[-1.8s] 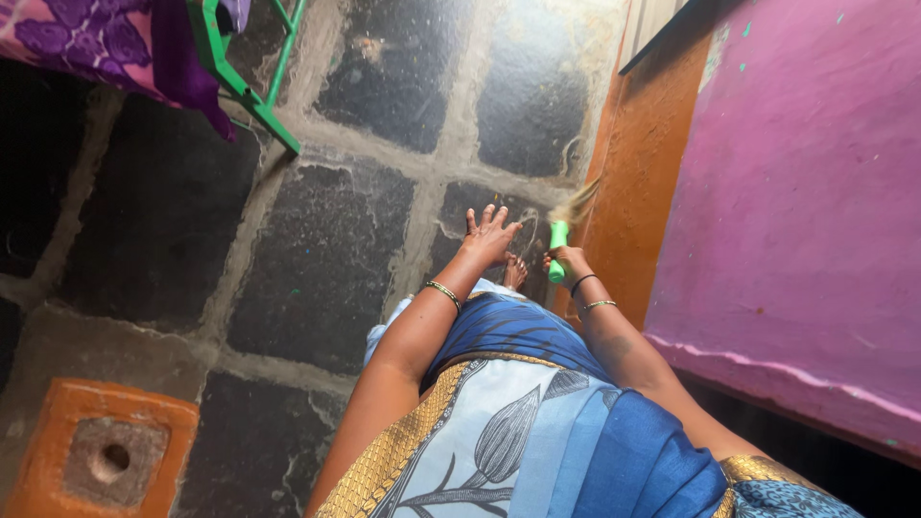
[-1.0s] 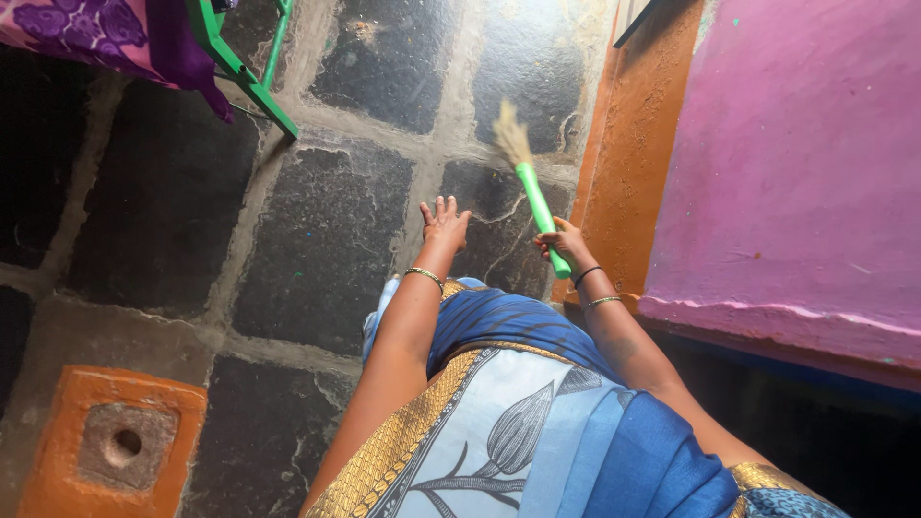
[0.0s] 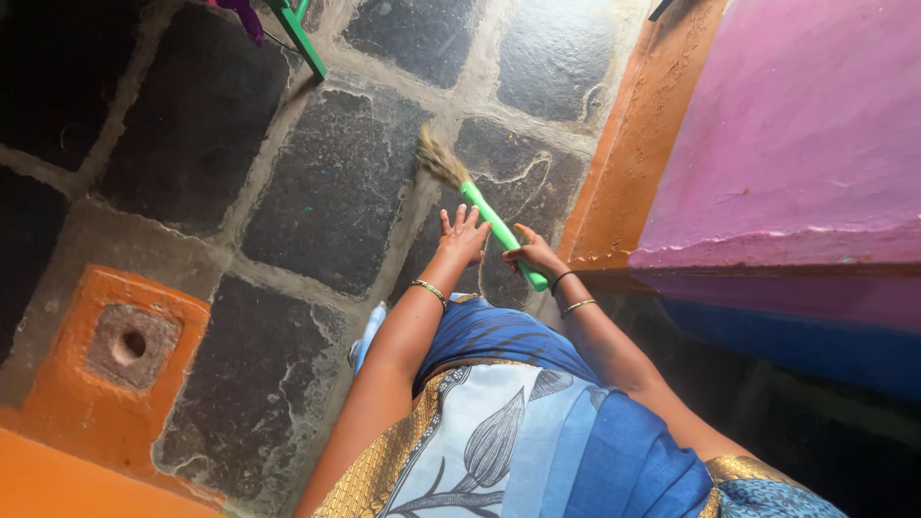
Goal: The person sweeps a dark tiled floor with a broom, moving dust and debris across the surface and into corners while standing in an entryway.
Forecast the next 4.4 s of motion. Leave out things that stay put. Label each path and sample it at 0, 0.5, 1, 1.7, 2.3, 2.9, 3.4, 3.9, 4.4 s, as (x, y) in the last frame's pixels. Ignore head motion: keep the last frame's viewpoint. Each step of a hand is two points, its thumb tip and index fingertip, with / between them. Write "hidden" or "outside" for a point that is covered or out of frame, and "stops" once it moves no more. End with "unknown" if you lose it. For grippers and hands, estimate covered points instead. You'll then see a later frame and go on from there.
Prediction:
grass broom with green handle: (472, 194) (549, 234) (433, 275) (497, 334) (411, 317) (490, 397) (385, 387) (421, 439) (313, 476)
left hand: (478, 255)/(489, 224) (445, 287)/(456, 255) (424, 329)/(438, 298) (414, 360)/(427, 333) (421, 381)/(429, 349) (438, 427)/(436, 393) (421, 449)/(419, 414) (387, 499)/(381, 464) (360, 496)/(350, 472)
right hand: (505, 256)/(515, 224) (512, 261)/(515, 262) (443, 327)/(448, 320) (477, 354)/(481, 354) (453, 377)/(461, 344) (475, 416)/(479, 415) (432, 431)/(427, 420) (416, 467)/(418, 467) (363, 514)/(358, 491)

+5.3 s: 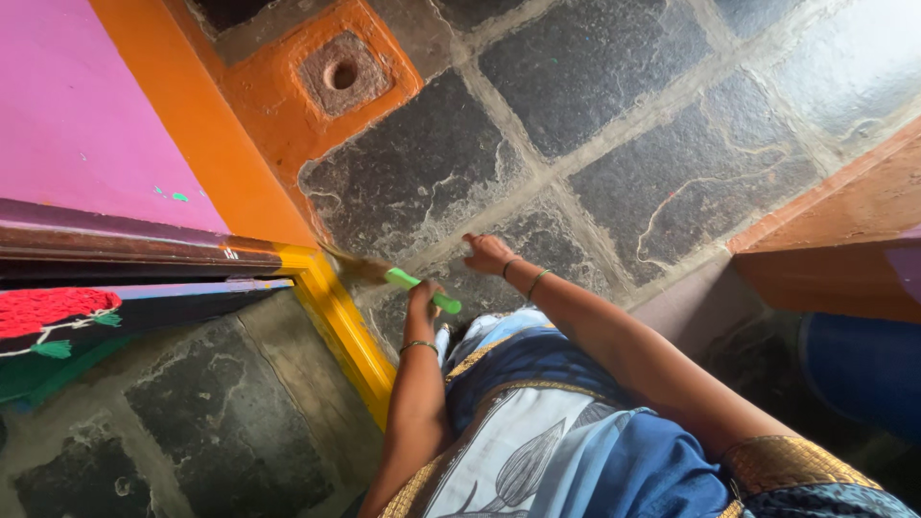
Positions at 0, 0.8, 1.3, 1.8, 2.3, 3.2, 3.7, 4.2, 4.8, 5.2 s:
grass broom with green handle: (394, 276) (461, 109) (485, 145) (538, 42) (464, 61) outside outside outside outside outside
left hand: (442, 279)/(443, 281) (481, 187)/(458, 167) (501, 184)/(494, 184) (500, 111)/(495, 118) (453, 101)/(446, 102) (391, 55)/(382, 55) (423, 40)/(421, 40) outside outside outside
right hand: (465, 264)/(465, 238) (530, 144)/(534, 125) (590, 131)/(586, 120) (603, 111)/(601, 99) (584, 88)/(584, 74) (529, 32)/(531, 14) (530, 10)/outside outside outside outside

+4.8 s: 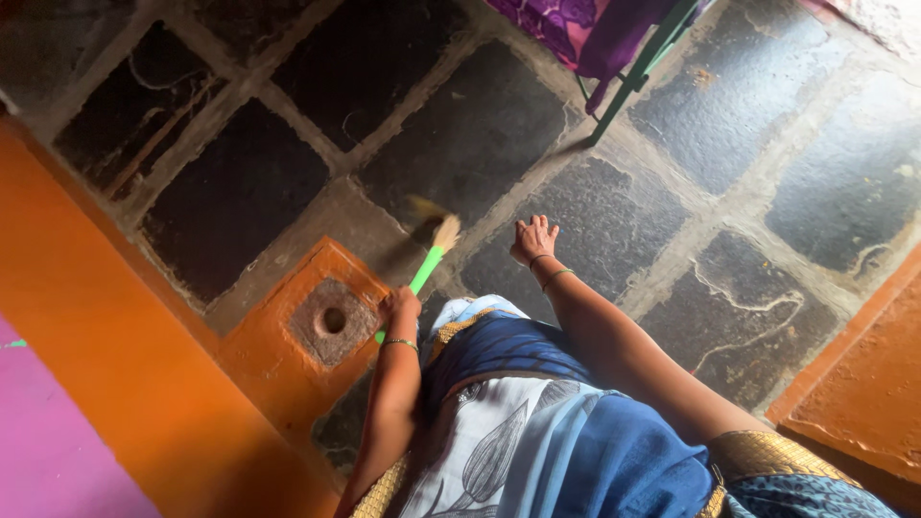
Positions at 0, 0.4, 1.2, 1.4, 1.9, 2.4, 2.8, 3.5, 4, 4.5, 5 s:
grass broom with green handle: (435, 256) (466, 182) (498, 166) (539, 174) (572, 218) (589, 152) (649, 196) (692, 157) (735, 254) (751, 162) (792, 167)
left hand: (410, 301)/(406, 298) (429, 247)/(420, 242) (450, 182)/(452, 178) (484, 179)/(486, 175) (513, 191)/(518, 185) (533, 159)/(531, 157) (572, 186)/(573, 177) (629, 180)/(621, 174) (675, 221)/(679, 213) (695, 156)/(688, 154) (726, 153)/(719, 143)
right hand: (522, 244)/(519, 230) (551, 231)/(551, 218) (567, 211)/(574, 201) (571, 219)/(580, 210) (586, 229)/(598, 224) (599, 255)/(618, 247) (634, 253)/(652, 243) (730, 274)/(743, 264) (752, 286)/(764, 278) (778, 283)/(791, 278) (812, 225)/(824, 219)

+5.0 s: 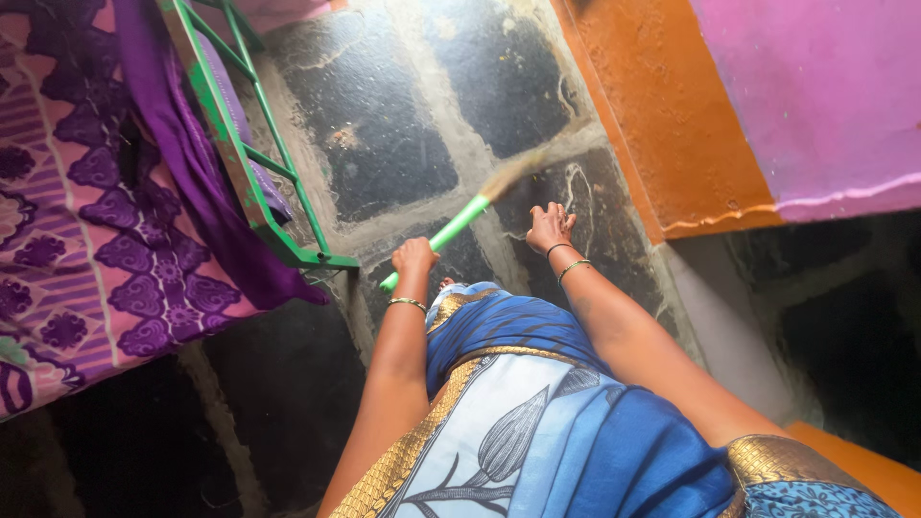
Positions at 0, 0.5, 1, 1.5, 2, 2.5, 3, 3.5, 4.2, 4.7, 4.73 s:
grass broom with green handle: (476, 207) (407, 197) (460, 171) (438, 144) (493, 76) (505, 113) (480, 46) (535, 64) outside outside outside
left hand: (436, 254)/(423, 249) (386, 244)/(384, 244) (424, 220)/(411, 217) (422, 192)/(414, 192) (471, 144)/(455, 145) (470, 148)/(467, 151) (470, 117)/(454, 120) (487, 88)/(488, 90) (453, 13)/(439, 20) (459, 32)/(447, 32) (452, 31)/(441, 31)
right hand: (535, 231)/(534, 213) (511, 215)/(508, 197) (507, 187)/(500, 172) (533, 128)/(529, 111) (545, 102)/(540, 90) (578, 95)/(573, 82) (576, 88)/(572, 75) (578, 50)/(576, 37) (557, 3)/outside outside outside

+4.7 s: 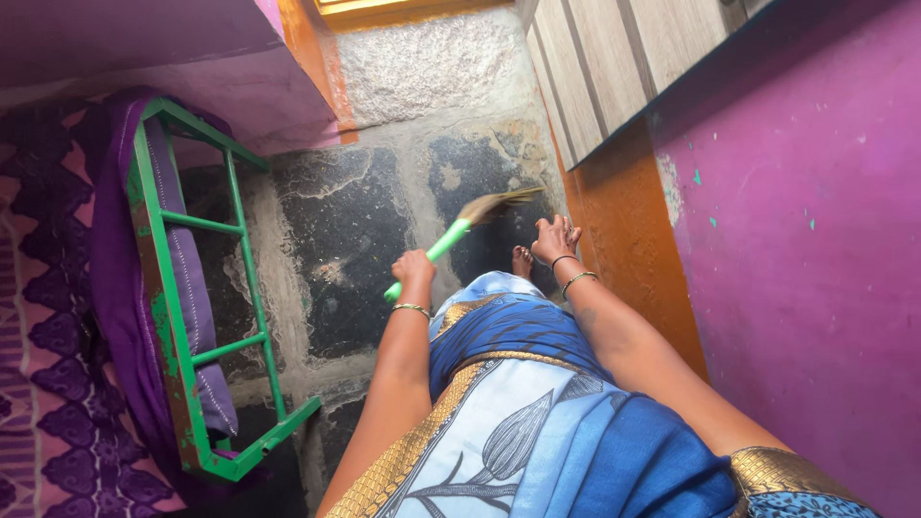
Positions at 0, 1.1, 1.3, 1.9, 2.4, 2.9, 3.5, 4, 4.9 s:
grass broom with green handle: (459, 229) (500, 166) (456, 162) (490, 113) (492, 139) (475, 77) (445, 88) (442, 5) (396, 19)
left hand: (431, 265)/(421, 259) (480, 209)/(466, 206) (451, 210)/(439, 214) (484, 175)/(478, 189) (489, 188)/(475, 188) (475, 147)/(462, 154) (446, 135)/(432, 140) (437, 71)/(426, 79) (413, 66)/(410, 73)
right hand: (540, 241)/(538, 225) (548, 143)/(544, 127) (556, 142)/(549, 130) (541, 136)/(532, 124) (565, 132)/(559, 119) (554, 122)/(547, 107) (540, 89)/(537, 77) (511, 54)/(507, 39) outside

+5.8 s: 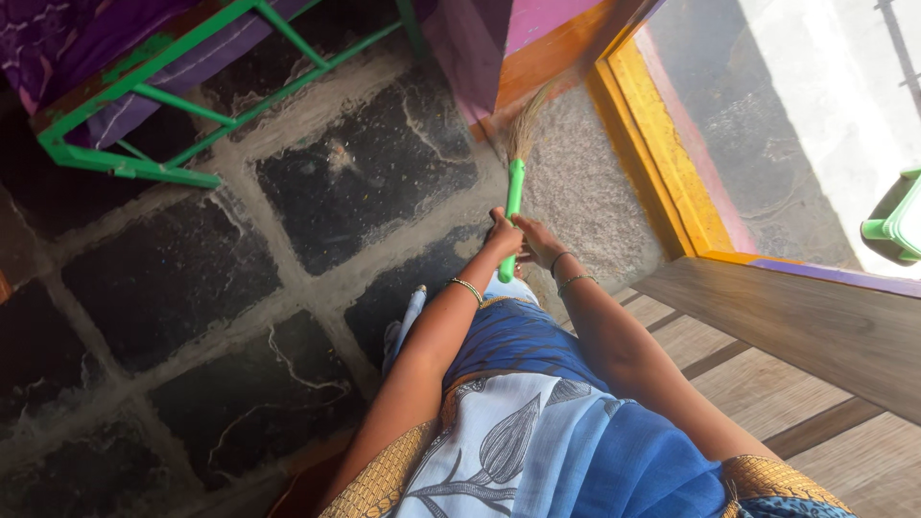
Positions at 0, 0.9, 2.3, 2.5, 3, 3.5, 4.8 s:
grass broom with green handle: (517, 173) (384, 255) (322, 286) (326, 319) (336, 293) (296, 335) (258, 416)
left hand: (520, 231)/(500, 207) (404, 302)/(398, 293) (377, 327)/(366, 317) (385, 330)/(371, 316) (381, 328)/(370, 312) (348, 328)/(340, 307) (243, 394)/(226, 376)
right hand: (515, 218)/(508, 228) (395, 302)/(397, 291) (374, 343)/(369, 331) (385, 351)/(377, 341) (384, 322)/(374, 313) (356, 346)/(353, 343) (305, 397)/(305, 391)

